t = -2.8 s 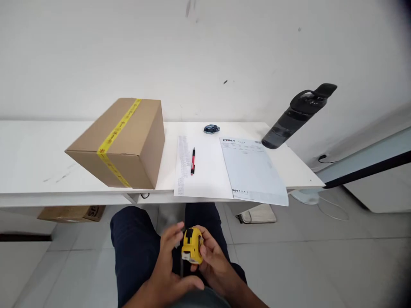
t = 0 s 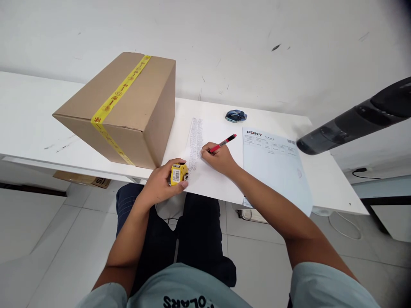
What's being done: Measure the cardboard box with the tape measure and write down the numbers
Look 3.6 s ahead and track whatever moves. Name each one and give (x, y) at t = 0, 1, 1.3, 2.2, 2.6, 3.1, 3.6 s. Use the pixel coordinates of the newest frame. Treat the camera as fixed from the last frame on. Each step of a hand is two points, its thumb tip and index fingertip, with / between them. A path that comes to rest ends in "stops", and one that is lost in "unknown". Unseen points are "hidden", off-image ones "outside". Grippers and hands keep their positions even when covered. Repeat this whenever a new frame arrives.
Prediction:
yellow tape measure: (179, 174) (173, 183) (150, 224) (194, 151) (179, 121) (173, 120) (174, 154)
red and black pen: (220, 145) (218, 146) (199, 161) (185, 167) stops
left hand: (186, 182)/(184, 163) (187, 201)/(172, 177) (174, 237)/(140, 231) outside (61, 136)/(73, 129) (89, 136)/(88, 110) (95, 204)/(111, 204)
right hand: (202, 153)/(204, 157) (201, 154)/(202, 159) (201, 153)/(194, 147) (180, 166)/(197, 122) (165, 135)/(181, 92) (157, 135)/(169, 93) (170, 176)/(175, 120)

